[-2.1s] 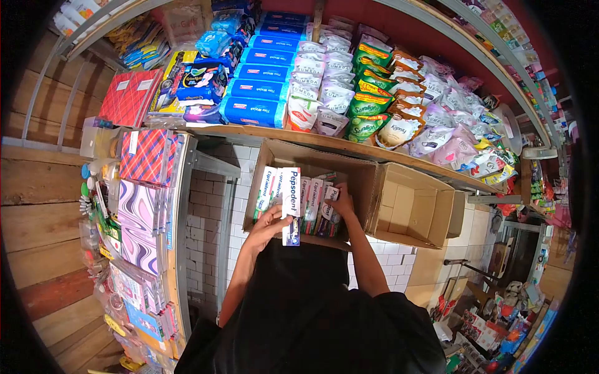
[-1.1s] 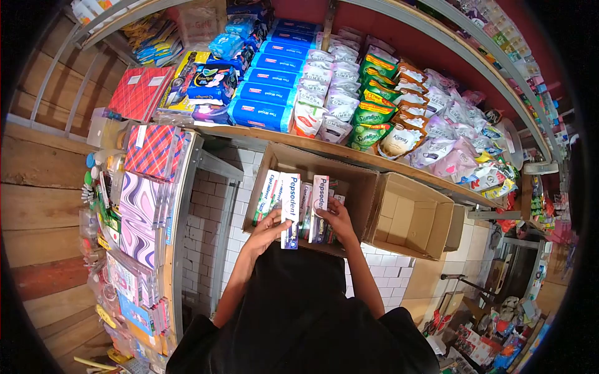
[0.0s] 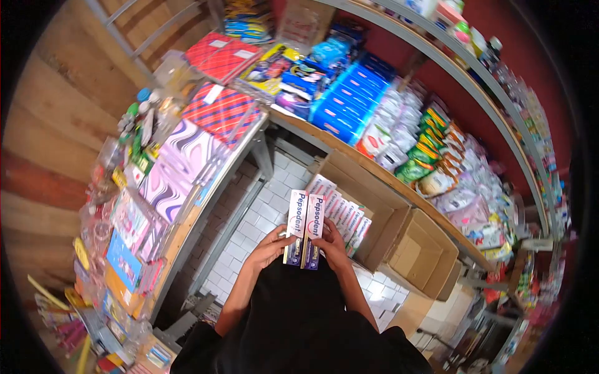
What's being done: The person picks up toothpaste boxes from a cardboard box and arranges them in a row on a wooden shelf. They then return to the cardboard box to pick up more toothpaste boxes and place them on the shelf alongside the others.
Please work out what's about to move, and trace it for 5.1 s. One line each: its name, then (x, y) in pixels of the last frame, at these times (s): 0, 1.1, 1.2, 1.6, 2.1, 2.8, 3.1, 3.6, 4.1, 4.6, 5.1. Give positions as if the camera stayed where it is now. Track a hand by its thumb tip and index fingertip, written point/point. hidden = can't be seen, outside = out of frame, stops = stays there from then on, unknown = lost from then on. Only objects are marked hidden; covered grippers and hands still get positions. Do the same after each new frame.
white and purple Pepsodent toothpaste box: (296, 227) (216, 308) (206, 317) (185, 355) outside outside outside outside outside outside outside
white and purple Pepsodent toothpaste box: (313, 231) (221, 294) (209, 303) (182, 342) (166, 371) outside outside outside stops
left hand: (294, 238)/(297, 228) (223, 315)/(220, 305) (214, 324)/(212, 314) (191, 360)/(189, 352) outside outside outside outside outside outside outside
right hand: (313, 243)/(319, 218) (240, 306)/(215, 287) (231, 315)/(204, 298) (204, 353)/(178, 339) (174, 373)/(164, 370) outside outside outside outside outside outside

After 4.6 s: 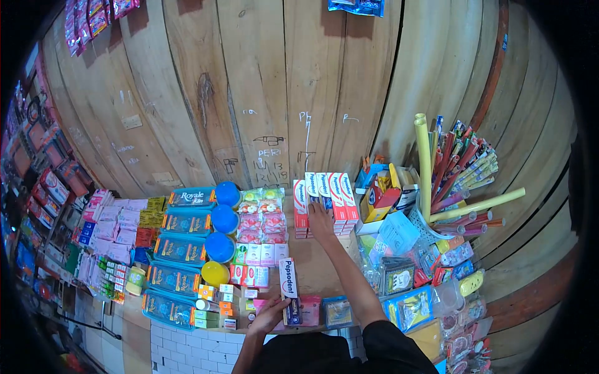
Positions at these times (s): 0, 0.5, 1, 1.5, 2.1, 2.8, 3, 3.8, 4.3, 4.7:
white and purple Pepsodent toothpaste box: (290, 291) (292, 257) (303, 230) (300, 203) (299, 194) stops
left hand: (287, 300)/(291, 295) (291, 265)/(297, 261) (301, 237)/(305, 234) (297, 233)/(295, 225) (296, 232)/(297, 227) (305, 312)/(313, 319) (312, 337)/(319, 338) (288, 349)/(283, 350) (283, 352)/(277, 349) (279, 360)/(274, 355)
right hand: (313, 216)/(310, 207) (303, 249)/(302, 237) (308, 259)/(308, 235) (308, 229)/(305, 208) (304, 217)/(304, 198) (306, 280)/(308, 278) (309, 316)/(308, 317) (307, 357)/(313, 364) outside outside

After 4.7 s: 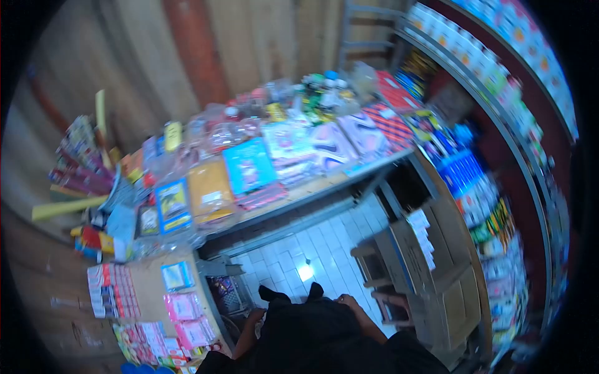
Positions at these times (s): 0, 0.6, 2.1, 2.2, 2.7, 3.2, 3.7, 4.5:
white and green Ciptadent toothpaste box: hidden (425, 252) (425, 252) (425, 252) (430, 250) (456, 227) (450, 215) (444, 210)
left hand: (267, 308)/(267, 313) (310, 281)/(306, 284) (369, 229)/(367, 231) (372, 226)/(370, 229) (400, 203)/(398, 206) (440, 209)/(440, 208) (437, 223)/(436, 220) (439, 216)/(437, 214)
right hand: (330, 301)/(338, 301) (354, 309)/(354, 314) (427, 250)/(434, 248) (427, 249)/(434, 247) (432, 247)/(437, 246) (455, 228)/(459, 226) (460, 212)/(459, 209) (420, 247)/(428, 243)

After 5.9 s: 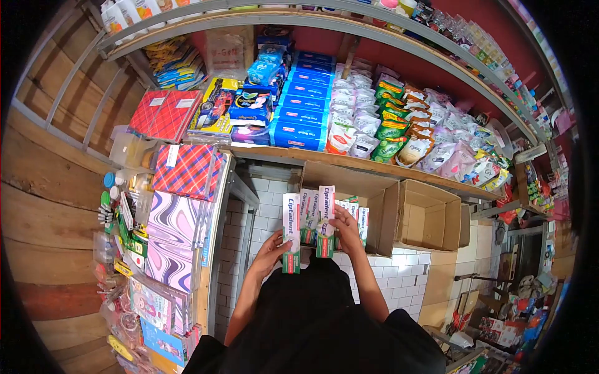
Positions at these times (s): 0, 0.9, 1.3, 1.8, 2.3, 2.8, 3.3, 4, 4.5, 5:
white and green Ciptadent toothpaste box: (291, 233) (274, 289) (264, 341) outside outside outside outside outside outside outside
white and green Ciptadent toothpaste box: (326, 222) (290, 281) (267, 341) outside outside outside outside outside stops
left hand: (290, 243)/(289, 231) (281, 295)/(274, 284) (271, 345)/(263, 337) outside outside outside outside outside outside outside
right hand: (330, 222)/(333, 205) (295, 270)/(283, 253) (272, 324)/(255, 313) outside outside outside outside outside outside outside

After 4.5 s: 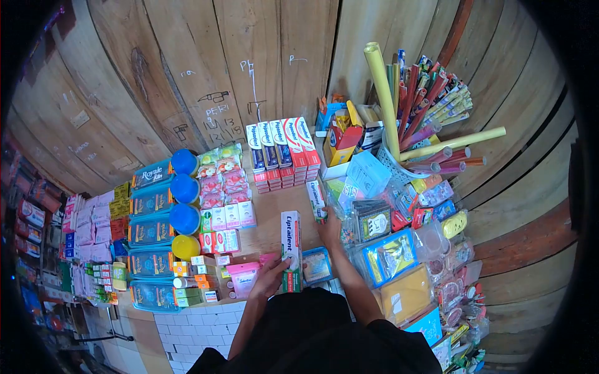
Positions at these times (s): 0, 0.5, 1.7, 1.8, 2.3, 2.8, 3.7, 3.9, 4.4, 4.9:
white and green Ciptadent toothpaste box: (291, 252) (297, 249) (321, 216) (322, 214) (318, 207) (319, 203) stops
white and green Ciptadent toothpaste box: (317, 202) (318, 202) hidden hidden (322, 190) hidden hidden hidden hidden hidden
left hand: (289, 260)/(295, 253) (294, 258)/(300, 252) (324, 225)/(328, 223) (326, 222)/(329, 221) (322, 209)/(322, 205) (321, 203)/(317, 193) (324, 211)/(321, 197) (325, 214)/(323, 202) (313, 228)/(318, 223) (320, 304)/(325, 305)
right hand: (315, 222)/(324, 211) (325, 228)/(323, 224) (325, 256)/(330, 222) (328, 254)/(331, 221) (328, 236)/(327, 216) (324, 235)/(328, 215) (323, 233)/(329, 216) (324, 233)/(329, 217) (319, 242)/(324, 234) (314, 307)/(313, 310)

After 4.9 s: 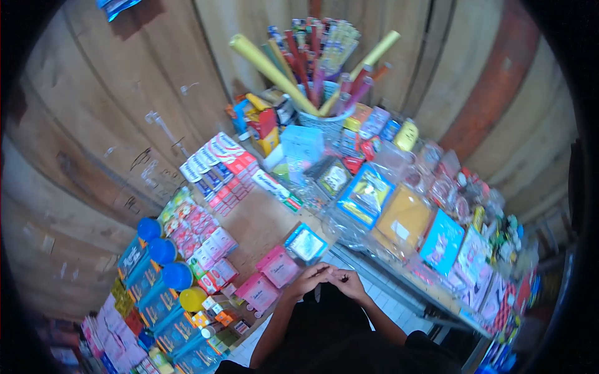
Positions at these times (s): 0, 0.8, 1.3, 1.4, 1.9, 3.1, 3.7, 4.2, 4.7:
left hand: (330, 271)/(336, 270) (337, 320)/(328, 318) (359, 334)/(351, 329) (367, 339)/(360, 334) (407, 339)/(404, 336) (409, 345)/(404, 343) (458, 372)/(457, 371) outside outside
right hand: (329, 278)/(331, 282) (353, 362)/(353, 366) outside outside outside outside outside outside outside

